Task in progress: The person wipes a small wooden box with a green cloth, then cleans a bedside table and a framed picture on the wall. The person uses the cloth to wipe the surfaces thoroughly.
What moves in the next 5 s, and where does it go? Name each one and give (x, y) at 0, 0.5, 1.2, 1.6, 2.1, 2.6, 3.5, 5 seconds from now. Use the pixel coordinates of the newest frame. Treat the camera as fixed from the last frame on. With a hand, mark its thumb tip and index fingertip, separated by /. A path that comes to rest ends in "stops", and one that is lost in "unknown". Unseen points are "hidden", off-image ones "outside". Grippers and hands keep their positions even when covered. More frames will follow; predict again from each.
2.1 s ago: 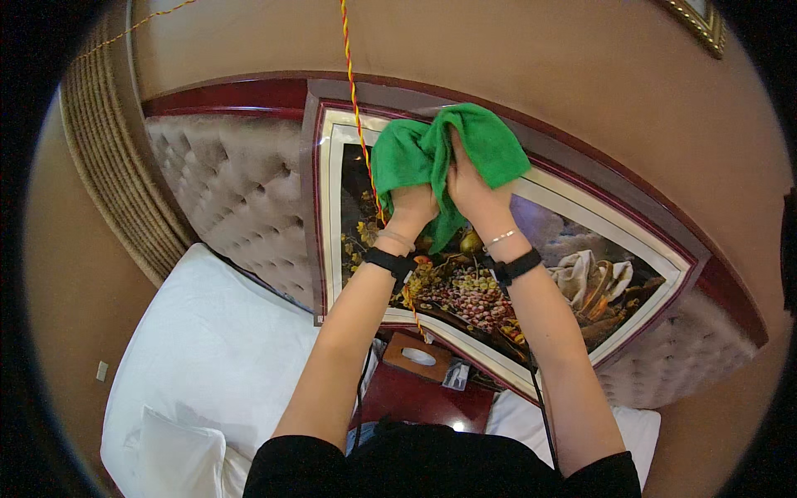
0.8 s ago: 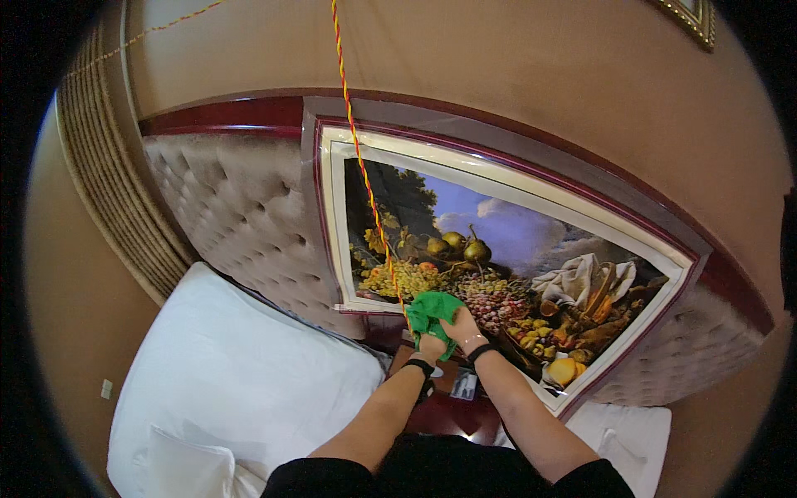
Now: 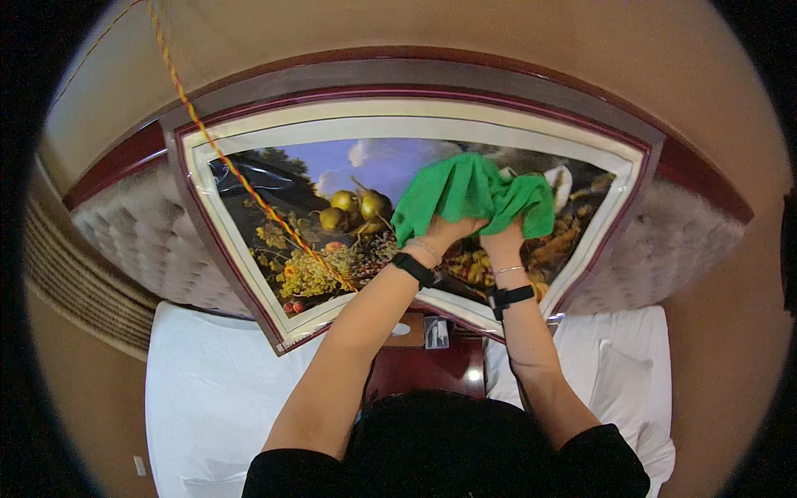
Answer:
green cloth: (473, 193) (483, 253) (578, 191) (562, 214) (535, 243) (518, 258) (486, 273) (485, 304)
left hand: (486, 215)/(480, 198) (469, 272)/(474, 258) (557, 210)/(559, 187) (543, 234)/(544, 217) (522, 257)/(529, 236) (506, 273)/(512, 253) (481, 287)/(485, 273) (481, 307)/(484, 302)
right hand: (479, 216)/(490, 196) (490, 249)/(508, 239) (578, 190)/(600, 174) (557, 218)/(577, 202) (528, 251)/(544, 235) (513, 265)/(522, 250) (490, 282)/(493, 273) (477, 309)/(481, 303)

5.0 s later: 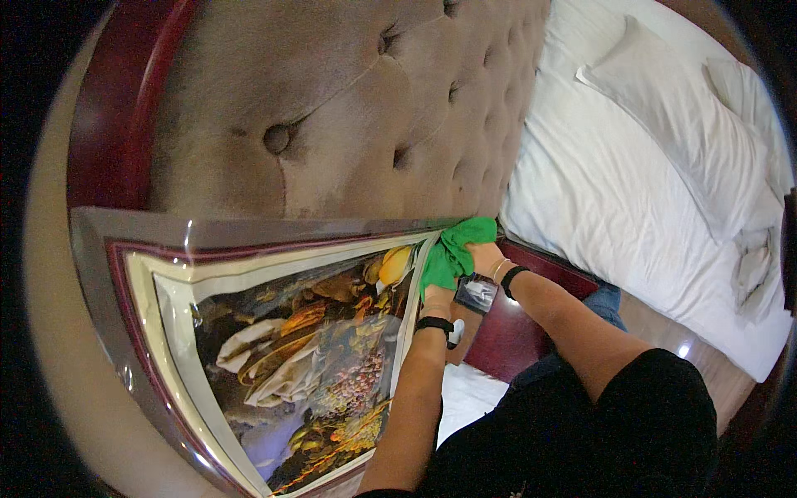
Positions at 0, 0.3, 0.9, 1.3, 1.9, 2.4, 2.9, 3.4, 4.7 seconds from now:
green cloth: (456, 249) (451, 264) (491, 325) (515, 347) (428, 393) (222, 386) (169, 348) (225, 316) (390, 266)
left hand: (455, 262)/(452, 251) (458, 279)/(454, 266) (492, 344)/(493, 331) (520, 388)/(515, 368) (434, 400)/(415, 403) (246, 368)/(208, 381) (189, 341)/(160, 335) (248, 308)/(221, 295) (402, 285)/(395, 270)
right hand: (458, 260)/(455, 247) (470, 263)/(464, 247) (500, 320)/(496, 307) (522, 336)/(516, 322) (436, 380)/(417, 371) (229, 392)/(194, 392) (185, 349)/(139, 352) (235, 327)/(187, 322) (397, 277)/(378, 258)

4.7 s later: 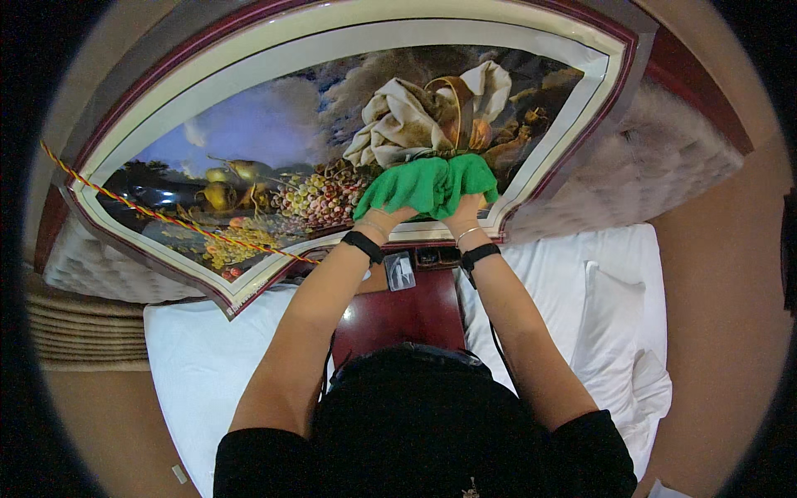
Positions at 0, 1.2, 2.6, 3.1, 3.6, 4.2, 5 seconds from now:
green cloth: (428, 184) (413, 228) (389, 285) (372, 261) (262, 8) (294, 94) (330, 14)
left hand: (416, 203)/(414, 191) (389, 254)/(393, 235) (378, 297)/(389, 282) (349, 279)/(348, 257) (295, 32)/outside (291, 42)/outside (335, 41)/outside
right hand: (425, 195)/(436, 172) (418, 226)/(424, 214) (414, 295)/(408, 280) (441, 234)/(409, 236) (291, 23)/outside (283, 25)/outside (323, 24)/outside

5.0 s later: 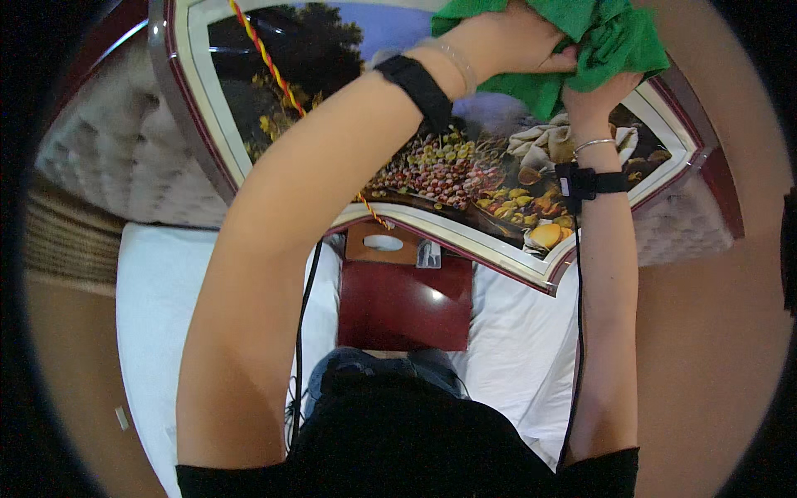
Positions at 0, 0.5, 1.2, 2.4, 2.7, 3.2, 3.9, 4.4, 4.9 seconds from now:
green cloth: (579, 44) (529, 55) (468, 141) (425, 226) (421, 221) (440, 169) outside (415, 53) (400, 143)
left hand: (580, 66)/(579, 21) (524, 93)/(518, 61) (466, 166)/(468, 137) (420, 240)/(416, 234) (411, 246)/(403, 238) (436, 185)/(432, 159) (449, 7)/outside (426, 71)/(414, 24) (402, 156)/(398, 127)
right hand: (563, 42)/(597, 24) (526, 82)/(559, 55) (472, 155)/(484, 133) (441, 238)/(441, 233) (445, 247)/(448, 245) (451, 194)/(458, 169) (444, 16)/outside (418, 82)/(438, 42) (406, 160)/(412, 137)

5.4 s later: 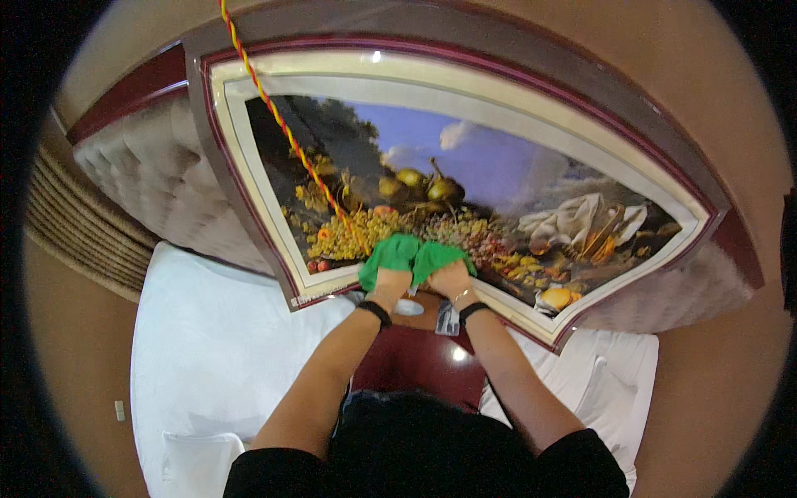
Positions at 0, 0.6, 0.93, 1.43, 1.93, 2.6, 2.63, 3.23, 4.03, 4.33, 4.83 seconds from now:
green cloth: (415, 259) (412, 268) (444, 190) (477, 39) (466, 112) (440, 185) (439, 190) (425, 253) (423, 257) (400, 160) (362, 51)
left hand: (411, 262)/(409, 252) (417, 278)/(415, 262) (464, 205)/(460, 174) (497, 72)/(487, 15) (471, 129)/(458, 83) (448, 198)/(442, 167) (446, 202)/(441, 172) (431, 258)/(426, 248) (427, 283)/(419, 251) (405, 177)/(387, 136) (368, 76)/(340, 29)
right hand: (426, 273)/(436, 275) (430, 284)/(438, 279) (458, 212)/(465, 187) (493, 74)/(512, 29) (470, 139)/(488, 103) (443, 203)/(453, 175) (441, 207)/(450, 180) (429, 262)/(431, 249) (433, 276)/(434, 259) (417, 185)/(420, 152) (377, 84)/(388, 46)

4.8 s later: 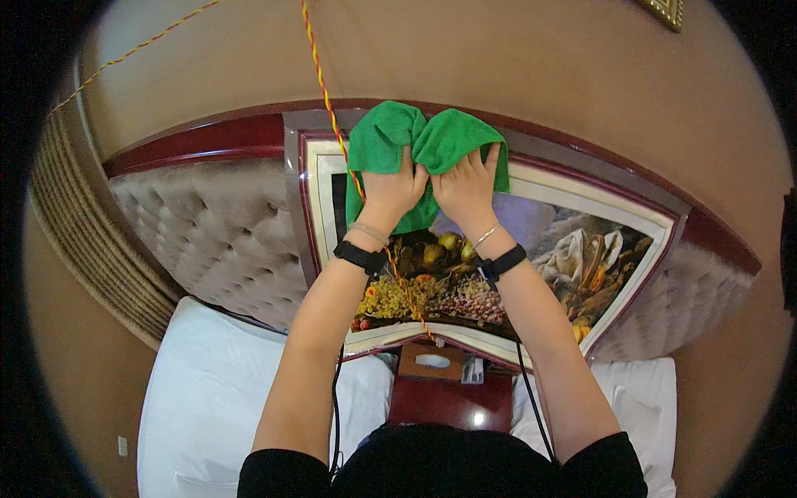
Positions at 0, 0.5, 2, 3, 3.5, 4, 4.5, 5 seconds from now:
green cloth: (421, 142) (416, 206) (423, 285) (410, 210) (412, 274) (420, 304) (431, 310) (434, 346)
left hand: (425, 160)/(405, 124) (421, 217)/(406, 189) (442, 305)/(422, 300) (434, 239)/(413, 202) (438, 301)/(419, 279) (444, 322)/(421, 315) (430, 316)/(430, 315) (417, 374)/(409, 340)
right hand: (431, 166)/(439, 139) (422, 223)/(425, 199) (444, 300)/(439, 294) (428, 233)/(427, 206) (431, 287)/(432, 276) (443, 320)/(439, 312) (444, 326)/(439, 314) (435, 354)/(434, 330)

